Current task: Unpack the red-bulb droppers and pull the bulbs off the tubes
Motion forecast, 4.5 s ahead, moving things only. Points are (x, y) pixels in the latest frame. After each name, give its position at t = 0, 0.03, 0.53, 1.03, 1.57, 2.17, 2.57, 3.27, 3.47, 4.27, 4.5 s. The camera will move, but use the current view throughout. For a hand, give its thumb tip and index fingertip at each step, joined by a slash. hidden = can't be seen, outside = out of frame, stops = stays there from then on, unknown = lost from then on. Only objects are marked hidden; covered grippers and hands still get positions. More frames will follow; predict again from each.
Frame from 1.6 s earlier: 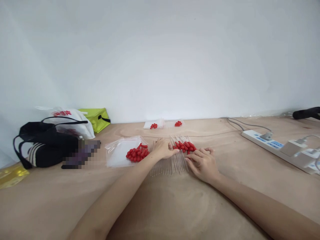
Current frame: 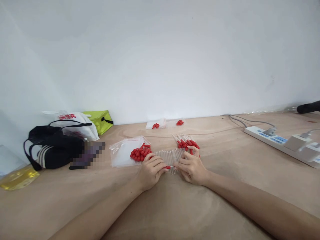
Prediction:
red rubber bulb: (167, 167) (167, 168) (148, 164) (142, 141) hidden hidden hidden hidden hidden hidden hidden
clear dropper tube: (175, 167) (175, 169) (188, 157) (181, 152) hidden hidden hidden hidden hidden hidden hidden
red rubber bulb: hidden hidden hidden hidden hidden hidden (176, 142) (163, 162) (164, 164) (165, 170) (148, 158)
clear dropper tube: hidden hidden hidden hidden hidden hidden hidden (172, 161) (173, 163) (175, 169) (184, 156)
left hand: (167, 168)/(167, 169) (167, 168)/(167, 170) (151, 166)/(153, 168) (141, 144)/(142, 141) (146, 142)/(143, 143) (181, 139)/(175, 143) (176, 137)/(175, 142) (164, 164)/(164, 164) (166, 165)/(167, 162) (159, 168)/(159, 171) (145, 162)/(149, 159)
right hand: (176, 167)/(175, 168) (177, 167)/(175, 168) (190, 159)/(187, 162) (186, 153)/(181, 152) (178, 160)/(178, 156) (181, 177)/(176, 154) (180, 170)/(178, 153) (173, 165)/(169, 158) (173, 164)/(173, 164) (184, 167)/(183, 168) (191, 159)/(188, 159)

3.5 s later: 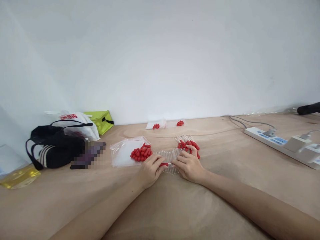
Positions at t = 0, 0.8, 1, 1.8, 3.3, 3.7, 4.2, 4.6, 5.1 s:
red rubber bulb: (164, 164) (165, 170) (148, 158) (145, 144) hidden hidden hidden hidden hidden
clear dropper tube: (173, 163) (175, 169) (184, 157) hidden hidden hidden hidden hidden hidden
red rubber bulb: hidden hidden hidden hidden (155, 162) (162, 163) (165, 169) (165, 170) (130, 148)
clear dropper tube: hidden hidden hidden hidden (169, 159) (172, 161) (174, 169) (174, 170) (187, 153)
left hand: (166, 166)/(167, 162) (159, 169)/(159, 171) (145, 163)/(149, 159) (147, 146)/(146, 143) (156, 164)/(155, 163) (163, 164)/(162, 162) (166, 169)/(163, 172) (158, 168)/(158, 171) (131, 150)/(133, 145)
right hand: (173, 164)/(173, 165) (184, 167)/(183, 168) (191, 159)/(188, 159) (178, 162)/(180, 156) (178, 168)/(174, 152) (173, 163)/(170, 162) (177, 168)/(175, 169) (183, 168)/(182, 169) (191, 157)/(186, 156)

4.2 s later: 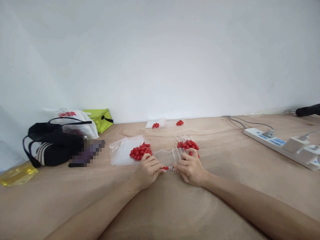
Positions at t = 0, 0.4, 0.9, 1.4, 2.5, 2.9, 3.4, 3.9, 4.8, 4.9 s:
red rubber bulb: (165, 168) (164, 169) (130, 146) (131, 142) hidden hidden hidden hidden hidden hidden
clear dropper tube: (174, 168) (173, 169) (187, 152) (177, 155) hidden hidden hidden hidden hidden hidden
red rubber bulb: hidden hidden hidden hidden hidden (180, 143) (176, 143) (161, 164) (141, 166) (138, 158)
clear dropper tube: hidden hidden hidden hidden hidden hidden hidden (171, 164) (184, 162) (179, 160)
left hand: (166, 168)/(163, 171) (157, 167)/(158, 170) (131, 148)/(133, 144) (136, 142)/(134, 142) (177, 145)/(173, 147) (190, 147)/(182, 148) (175, 145)/(171, 149) (159, 166)/(160, 163) (136, 168)/(141, 165) (134, 160)/(139, 156)
right hand: (176, 167)/(175, 168) (182, 167)/(181, 169) (190, 156)/(186, 155) (177, 154)/(177, 156) (193, 155)/(193, 159) (192, 154)/(193, 160) (192, 154)/(189, 151) (174, 163)/(171, 163) (191, 164)/(188, 164) (186, 163)/(183, 161)

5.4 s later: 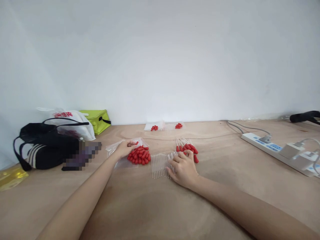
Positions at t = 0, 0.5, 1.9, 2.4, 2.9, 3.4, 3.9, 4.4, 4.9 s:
red rubber bulb: hidden hidden (172, 159) (172, 175) (175, 177) (200, 154) (193, 156) hidden hidden
clear dropper tube: hidden hidden (164, 159) (165, 175) (167, 177) (154, 155) (157, 163) hidden hidden
left hand: (138, 145)/(136, 145) (137, 141)/(138, 145) (168, 160)/(170, 155) (163, 175)/(164, 177) (155, 175)/(159, 179) (148, 163)/(155, 156) (158, 169)/(161, 165) (159, 176)/(161, 166) (157, 167)/(161, 159)
right hand: (168, 166)/(172, 166) (167, 168)/(171, 160) (179, 159)/(175, 159) (174, 176)/(174, 175) (181, 176)/(182, 179) (199, 156)/(198, 154) (192, 158)/(194, 159) (192, 145)/(196, 148) unknown

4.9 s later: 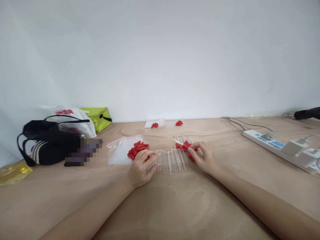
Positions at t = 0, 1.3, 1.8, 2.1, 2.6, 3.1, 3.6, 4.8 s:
red rubber bulb: hidden (202, 149) (200, 154) (200, 155) hidden hidden hidden hidden
clear dropper tube: hidden (150, 152) (153, 159) hidden hidden hidden hidden hidden
red rubber bulb: hidden hidden hidden hidden (195, 146) (191, 140) (173, 162) (203, 151)
clear dropper tube: hidden hidden hidden hidden (190, 139) (184, 136) (165, 163) (149, 152)
left hand: (156, 164)/(161, 156) (145, 158)/(151, 150) (152, 161)/(156, 159) (158, 172)/(158, 159) (155, 177)/(157, 159) (150, 159)/(152, 148) (164, 164)/(166, 164) (145, 157)/(152, 151)

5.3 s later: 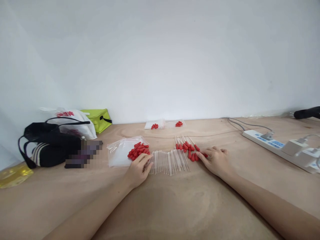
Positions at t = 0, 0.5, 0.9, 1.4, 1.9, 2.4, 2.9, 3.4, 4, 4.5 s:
red rubber bulb: (197, 148) (196, 146) (198, 140) (179, 166) (179, 167) (203, 145) (202, 153) (201, 154) hidden hidden
clear dropper tube: (191, 141) (191, 140) (189, 129) (169, 166) (167, 168) (155, 152) (160, 157) hidden hidden hidden
red-bulb dropper: hidden hidden hidden hidden hidden hidden hidden (189, 144) (190, 144) (194, 137)
left hand: (151, 163)/(155, 157) (151, 162)/(154, 158) (150, 160)/(153, 153) (164, 170)/(167, 164) (163, 168)/(163, 171) (152, 157)/(158, 149) (161, 166)/(163, 150) (164, 173)/(164, 154) (163, 169)/(162, 153) (163, 168)/(161, 151)
right hand: (198, 154)/(199, 158) (195, 142)/(199, 149) (195, 140)/(196, 143) (178, 167)/(178, 166) (179, 169)/(179, 169) (203, 147)/(201, 145) (201, 152)/(201, 155) (201, 150)/(201, 153) (191, 146)/(194, 149) (199, 140)/(198, 144)

